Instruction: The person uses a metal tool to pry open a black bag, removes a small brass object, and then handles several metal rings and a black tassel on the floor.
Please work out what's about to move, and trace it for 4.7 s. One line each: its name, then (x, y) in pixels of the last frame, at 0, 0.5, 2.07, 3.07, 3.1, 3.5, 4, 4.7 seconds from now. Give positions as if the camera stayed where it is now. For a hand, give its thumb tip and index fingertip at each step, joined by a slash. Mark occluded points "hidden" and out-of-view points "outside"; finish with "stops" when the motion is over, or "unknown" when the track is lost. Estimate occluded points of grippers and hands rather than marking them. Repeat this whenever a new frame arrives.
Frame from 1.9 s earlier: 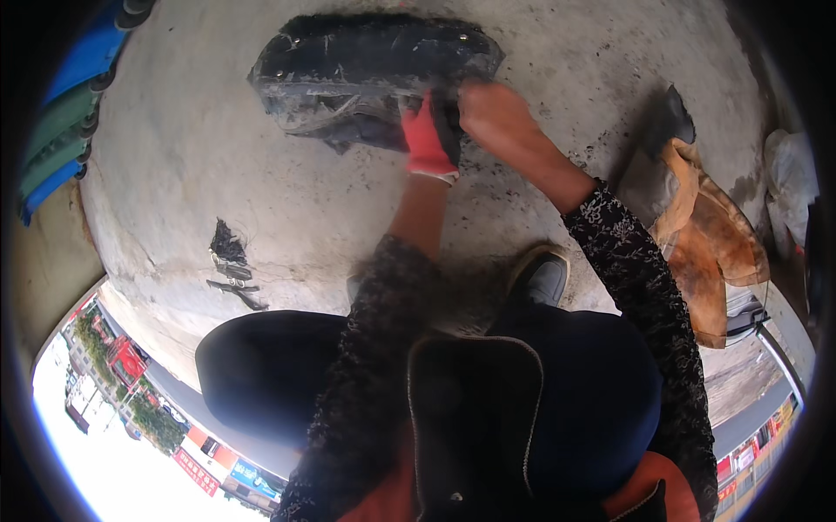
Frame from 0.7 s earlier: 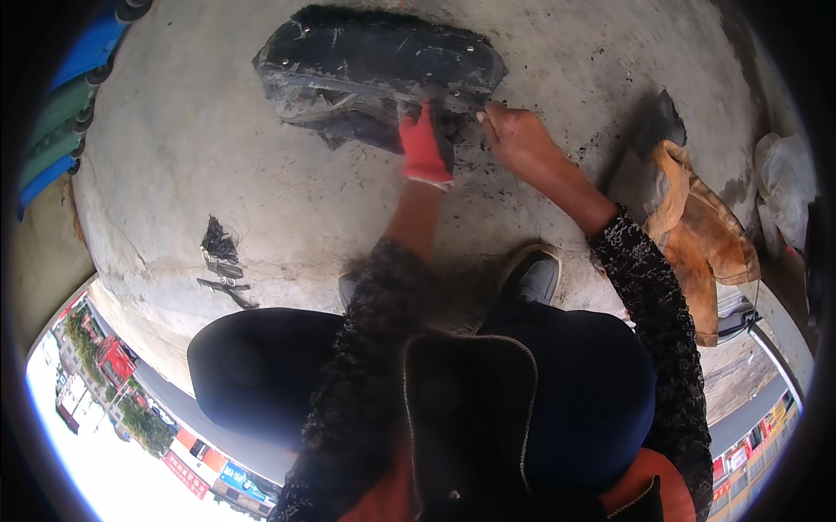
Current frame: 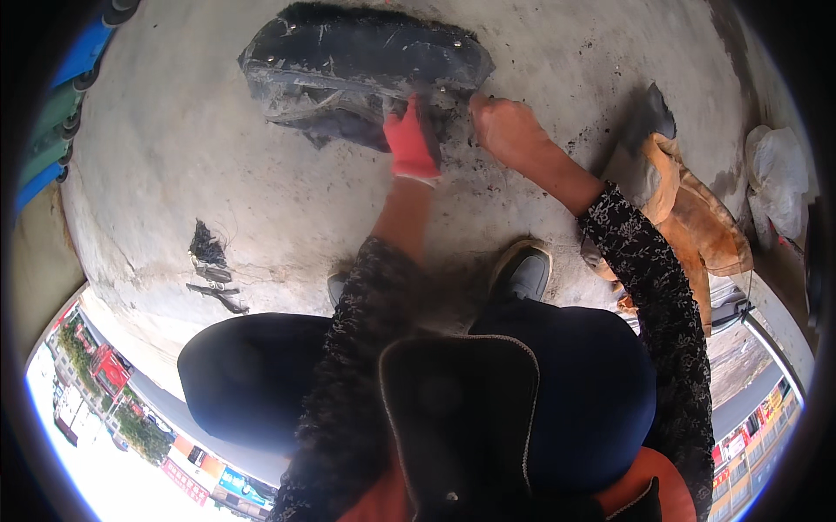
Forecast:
worn black bag: (366, 76) (370, 76) (372, 77) (382, 78) (386, 76) (392, 79) stops
flat metal blade tool: (460, 97) (458, 95) hidden (477, 91) (477, 90) (494, 96) (470, 129) (456, 108)
left hand: (412, 93)/(422, 95) (420, 90)/(431, 99) (423, 103)/(431, 105) (441, 90)/(444, 89) (441, 96)/(446, 93) (461, 117)/(460, 110) (448, 122)/(451, 119) (432, 110)/(439, 125)
right hand: (481, 120)/(487, 117) (464, 96)/(479, 110) (446, 103)/(441, 123) (481, 98)/(476, 118) (484, 97)/(479, 117) (496, 105)/(491, 117) (474, 120)/(472, 141) (468, 112)/(460, 130)

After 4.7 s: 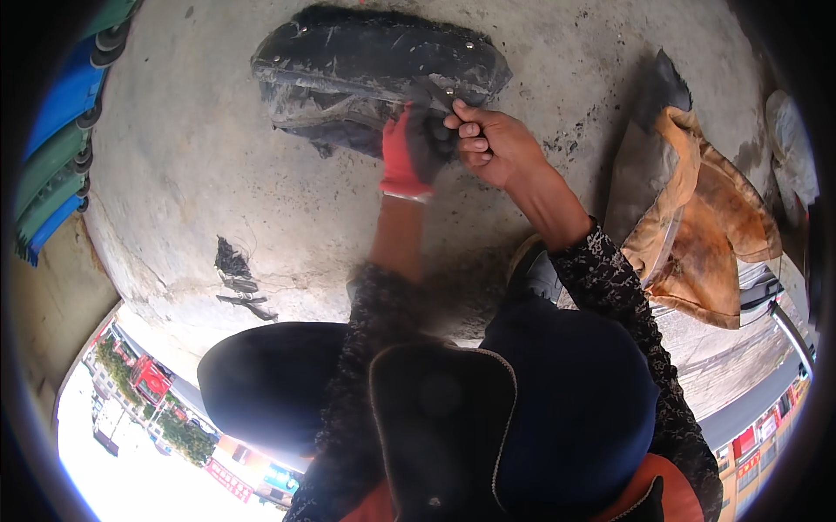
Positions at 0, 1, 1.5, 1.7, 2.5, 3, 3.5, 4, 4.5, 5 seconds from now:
worn black bag: (378, 78) (370, 92) (368, 92) (368, 92) (366, 91) (364, 94) (368, 94) (361, 98) (362, 98) (353, 107)
flat metal blade tool: (444, 100) (451, 111) (456, 111) (456, 101) (451, 95) (454, 95) (453, 90) (447, 93) (517, 137) (516, 142)
left hand: (422, 104)/(434, 118) (418, 120)/(432, 125) (407, 99)/(430, 100) (414, 98)/(430, 96) (422, 103)/(429, 103) (419, 104)/(430, 102) (432, 110)/(443, 110) (432, 110)/(441, 114) (415, 87)/(427, 96) (413, 111)/(418, 108)
right hand: (458, 102)/(452, 123) (466, 116)/(461, 131) (467, 129)/(488, 118) (474, 119)/(486, 118) (468, 113)/(471, 108) (478, 127)/(479, 118) (472, 114)/(471, 103) (466, 115)/(469, 109) (544, 149)/(553, 143) (451, 109)/(420, 63)

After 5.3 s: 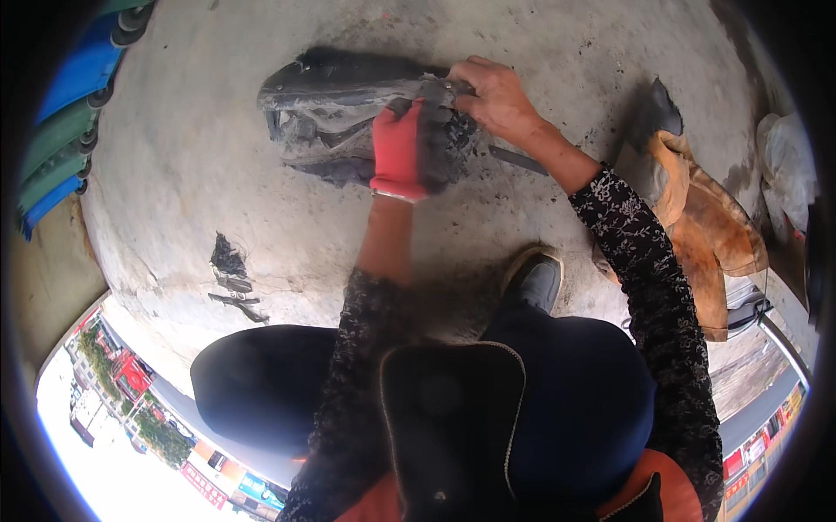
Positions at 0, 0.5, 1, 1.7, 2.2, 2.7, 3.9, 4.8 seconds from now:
left hand: (430, 103)/(433, 101) (435, 92)/(420, 69) (420, 84)/(408, 45) (439, 81)/(424, 93) (434, 79)/(428, 80) (444, 87)/(431, 52) (435, 81)/(425, 61) (432, 90)/(419, 75)
right hand: (456, 101)/(451, 79) (453, 92)/(452, 71) (447, 74)/(455, 71) (460, 87)/(452, 65) (456, 79)/(459, 63) (458, 74)/(457, 60) (449, 72)/(447, 68) (533, 174)/(538, 163)

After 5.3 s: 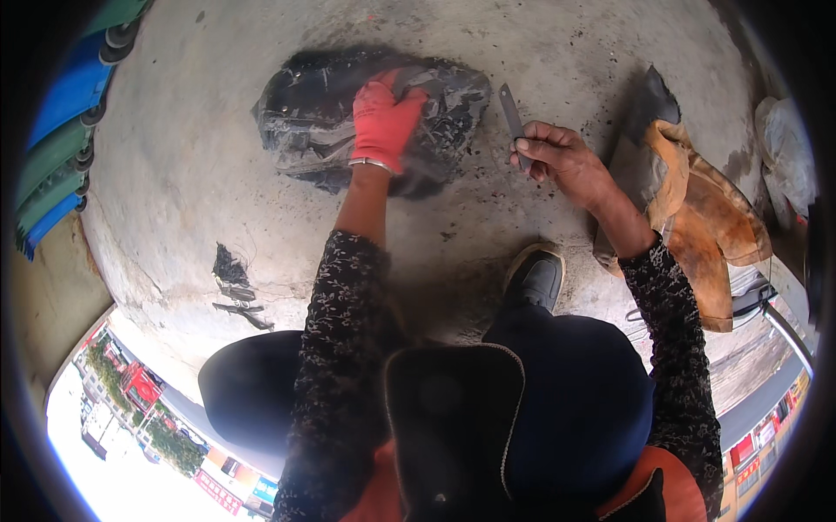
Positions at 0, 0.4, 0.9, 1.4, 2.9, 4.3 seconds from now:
flat metal blade tool: (515, 123) (488, 83) (451, 78) (453, 95) (436, 100) (450, 104)
left hand: (419, 89)/(410, 72) (420, 98)/(409, 77) (427, 92)/(412, 77) (423, 99)/(410, 87) (437, 117)/(425, 101) (437, 109)/(422, 93)
right hand: (520, 140)/(520, 148) (506, 89)/(503, 100) (461, 85)/(461, 79) (459, 90)/(457, 106) (450, 97)/(445, 106) (463, 113)/(465, 105)

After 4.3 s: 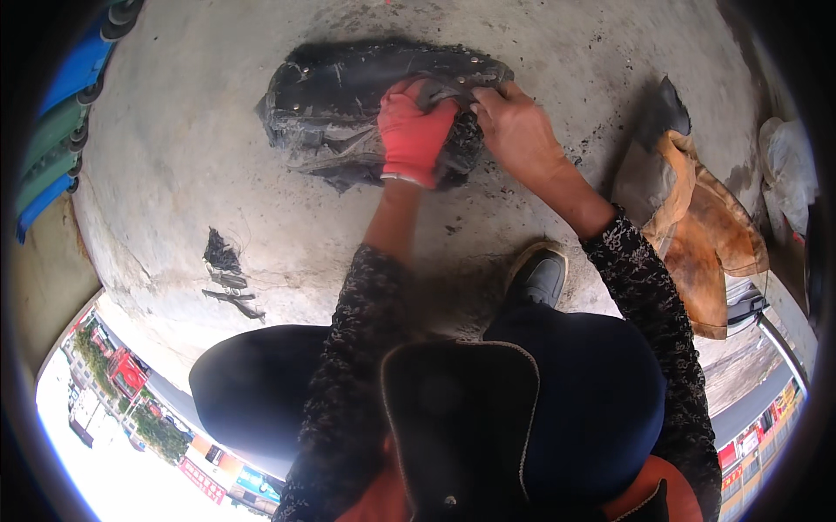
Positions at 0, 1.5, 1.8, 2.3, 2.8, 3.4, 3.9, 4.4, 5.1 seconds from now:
worn black bag: (381, 114) (409, 115) (409, 114) (410, 117) (409, 120) (414, 120) (407, 124) stops
flat metal blade tool: (468, 95) (506, 89) (496, 72) (496, 79) (499, 95) (499, 83) (497, 116) (490, 83) (489, 97)
left hand: (451, 100)/(437, 82) (484, 101)/(470, 80) (484, 103)/(478, 84) (485, 109)/(476, 90) (484, 110)/(474, 94) (487, 114)/(479, 95) (474, 110)/(465, 94) (479, 113)/(475, 98) (475, 118)/(474, 102)
right hand: (479, 106)/(480, 98) (505, 108)/(513, 121) (500, 84)/(504, 100) (497, 90)/(501, 105) (497, 114)/(502, 128) (495, 96)/(503, 109) (496, 119)/(503, 132) (491, 101)/(498, 113) (494, 111)/(491, 126)

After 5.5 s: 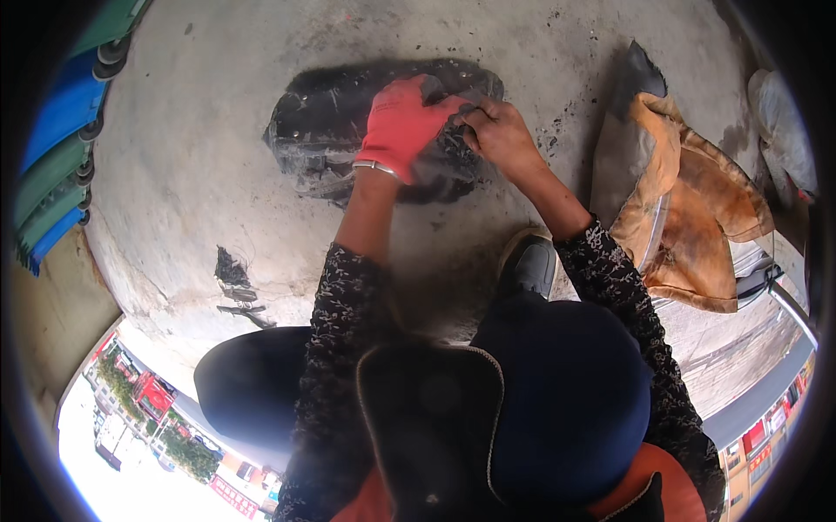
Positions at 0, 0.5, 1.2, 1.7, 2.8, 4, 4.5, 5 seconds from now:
worn black bag: (383, 129) (380, 129) (375, 130) (375, 130) (371, 129) (352, 138) stops
flat metal blade tool: (468, 98) (453, 90) (447, 91) (454, 110) (460, 127) (440, 136) (467, 128) (412, 59)
left hand: (448, 97)/(431, 91) (425, 92)/(425, 89) (428, 82)/(411, 106) (431, 103)/(429, 127) (441, 137)/(433, 127) (417, 145)/(406, 134) (429, 144)/(407, 137) (423, 125)/(407, 115)
right hand: (461, 112)/(460, 127) (455, 111)/(456, 120) (460, 111)/(462, 123) (467, 123)/(478, 126) (477, 145)/(486, 144) (453, 149)/(463, 148) (478, 144)/(484, 149) (416, 75)/(427, 84)

